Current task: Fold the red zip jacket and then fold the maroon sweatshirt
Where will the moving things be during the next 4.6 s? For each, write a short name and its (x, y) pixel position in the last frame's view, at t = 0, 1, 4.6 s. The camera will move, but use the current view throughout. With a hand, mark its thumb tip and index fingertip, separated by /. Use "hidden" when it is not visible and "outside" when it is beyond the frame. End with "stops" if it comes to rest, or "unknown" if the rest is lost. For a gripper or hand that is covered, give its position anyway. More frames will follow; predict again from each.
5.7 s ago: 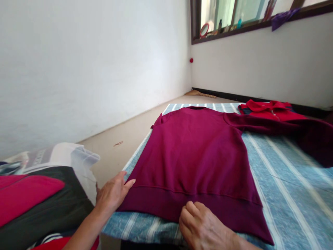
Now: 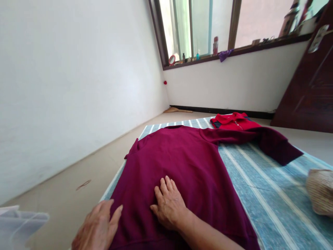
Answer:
left hand: (124, 204)/(123, 198) (177, 161)/(175, 154) (180, 148)/(179, 142)
right hand: (149, 207)/(155, 187) (148, 208)/(153, 185) (162, 141)/(160, 143)

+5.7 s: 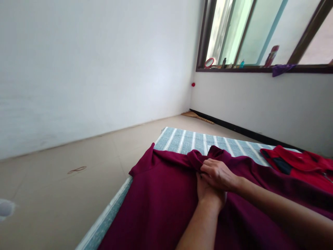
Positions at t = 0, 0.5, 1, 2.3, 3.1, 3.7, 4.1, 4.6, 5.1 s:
maroon sweatshirt: (193, 207) (192, 206) (192, 205) (191, 203) (190, 200) stops
left hand: (225, 181)/(218, 166) (227, 183)/(210, 168) stops
right hand: (202, 171)/(204, 174) (197, 155)/(191, 152) (196, 152)/(193, 152) (198, 152)/(188, 141) (195, 138)/(195, 135) (196, 140)/(197, 133) (210, 144)/(209, 141) (209, 141)/(207, 141) (208, 143)/(205, 141)

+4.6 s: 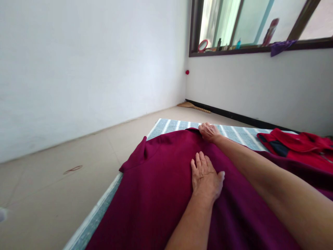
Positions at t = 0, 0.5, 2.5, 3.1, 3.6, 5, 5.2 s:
maroon sweatshirt: (185, 190) (185, 189) (194, 197) stops
left hand: (223, 171)/(206, 156) (223, 172)/(206, 157) (182, 145)/(183, 140) (184, 150)/(176, 143) (182, 157)/(172, 148) (170, 222)/(161, 195) (158, 228)/(150, 202)
right hand: (203, 131)/(201, 130) (202, 132)/(199, 131) (194, 162)/(189, 156) (195, 162)/(190, 158) (195, 162)/(190, 158) (182, 198)/(179, 181) (176, 228)/(179, 198)

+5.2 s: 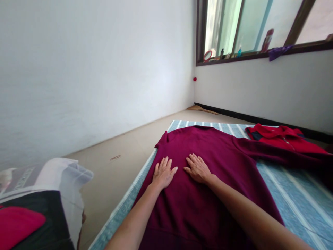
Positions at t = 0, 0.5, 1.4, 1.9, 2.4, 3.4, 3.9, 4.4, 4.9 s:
left hand: (176, 166)/(171, 160) (172, 169)/(169, 163) (166, 185)/(162, 174) (165, 187)/(162, 174) (163, 187)/(161, 174) (164, 184)/(160, 172) (233, 199)/(232, 185) (221, 192)/(225, 187) (239, 179)/(237, 171)
right hand: (184, 168)/(186, 159) (177, 183)/(180, 168) (172, 201)/(176, 179) (167, 209)/(170, 184) (168, 212)/(171, 192) (237, 187)/(239, 175) (247, 185)/(241, 176) (243, 187)/(240, 175) (239, 187)/(238, 175)

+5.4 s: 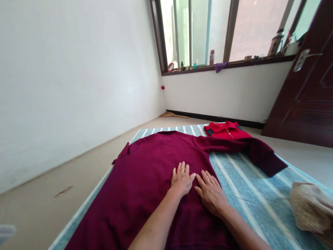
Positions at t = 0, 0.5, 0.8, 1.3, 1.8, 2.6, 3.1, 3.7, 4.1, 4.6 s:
left hand: (194, 173)/(188, 165) (194, 175)/(187, 166) (195, 190)/(191, 176) (201, 205)/(194, 185) (202, 215)/(193, 190) (209, 223)/(195, 194) (171, 192)/(168, 190) (168, 195)/(169, 190) (178, 192)/(178, 186) (193, 195)/(185, 179)

